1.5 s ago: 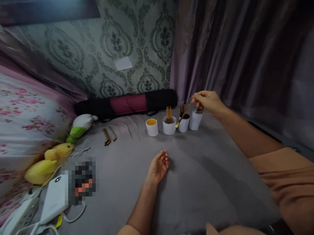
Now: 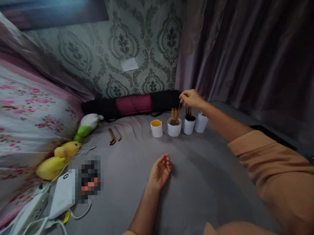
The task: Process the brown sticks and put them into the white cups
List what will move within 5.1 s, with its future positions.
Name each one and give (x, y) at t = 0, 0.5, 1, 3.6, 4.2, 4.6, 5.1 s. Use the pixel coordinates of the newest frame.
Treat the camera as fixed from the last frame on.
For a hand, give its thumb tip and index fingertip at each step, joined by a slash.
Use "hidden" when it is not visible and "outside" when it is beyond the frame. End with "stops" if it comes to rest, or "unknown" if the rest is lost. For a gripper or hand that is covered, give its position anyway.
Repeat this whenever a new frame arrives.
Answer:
brown-gold stick utensil: (179, 110) (174, 114) (173, 117) (173, 115) hidden hidden hidden
right hand: (180, 96)/(179, 99) (172, 102)/(171, 105) (169, 108)/(170, 111) (173, 105)/(171, 105) (174, 103)/(172, 105) (170, 113)/(168, 116) (164, 135)/(163, 139)

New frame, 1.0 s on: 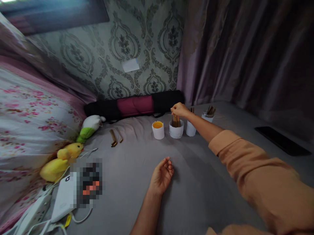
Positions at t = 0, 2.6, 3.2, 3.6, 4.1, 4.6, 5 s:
left hand: (167, 160)/(169, 158) (166, 160)/(168, 158) (166, 160)/(168, 159) (166, 160)/(167, 159) (165, 160)/(167, 159) (166, 159)/(168, 159) (153, 150)/(155, 150)
right hand: (171, 109)/(171, 113) (175, 106)/(173, 106) (176, 105)/(174, 107) (172, 115)/(170, 119) (166, 138)/(165, 142) (166, 146)/(166, 150) (166, 147)/(165, 151)

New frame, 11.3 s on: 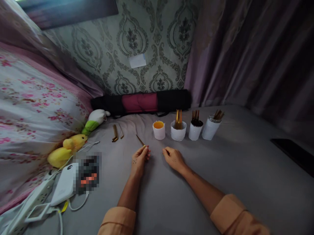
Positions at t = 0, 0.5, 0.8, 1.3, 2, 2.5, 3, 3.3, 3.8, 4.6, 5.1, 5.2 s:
brown-gold stick utensil: (142, 142) (145, 143) (147, 140) (158, 143) (164, 147) (172, 145) (177, 149) stops
left hand: (148, 148)/(148, 146) (154, 153)/(154, 150) (155, 155)/(156, 150) (157, 158)/(160, 153) (159, 160)/(162, 155) (164, 164)/(169, 164) (170, 165)/(173, 165) (170, 167)/(173, 166) (171, 168)/(174, 166) (172, 167)/(173, 166) (170, 166)/(171, 165) (170, 166)/(171, 165)
right hand: (164, 150)/(164, 155) (164, 149)/(164, 154) (165, 148)/(163, 152) (165, 146)/(162, 147) (165, 147)/(163, 145) (169, 147)/(168, 150) (174, 149)/(173, 152) (176, 150)/(174, 153) (181, 142)/(178, 141) (191, 132)/(189, 135) stops

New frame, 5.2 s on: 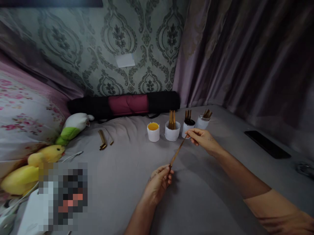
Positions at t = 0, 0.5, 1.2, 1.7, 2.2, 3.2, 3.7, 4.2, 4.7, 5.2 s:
brown-gold stick utensil: (178, 150) (178, 150) (187, 112) (183, 108) (177, 115) (174, 119) stops
left hand: (171, 167)/(171, 166) (168, 166)/(170, 166) (164, 164)/(167, 165) stops
right hand: (188, 131)/(185, 134) (188, 130)/(187, 135) (199, 94)/(197, 97) (189, 91)/(187, 94) (178, 103)/(176, 105) (174, 111)/(174, 113) stops

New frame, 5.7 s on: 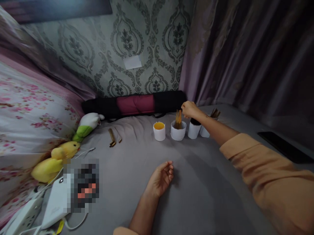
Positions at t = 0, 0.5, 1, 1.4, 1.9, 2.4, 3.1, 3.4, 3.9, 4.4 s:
left hand: (169, 163)/(171, 162) (169, 163)/(171, 163) (169, 163)/(171, 163) (169, 163)/(171, 163) (169, 164)/(170, 164) (158, 158)/(159, 157) (134, 145)/(134, 145) (126, 143)/(127, 142) (122, 140)/(121, 140) (120, 141)/(119, 140)

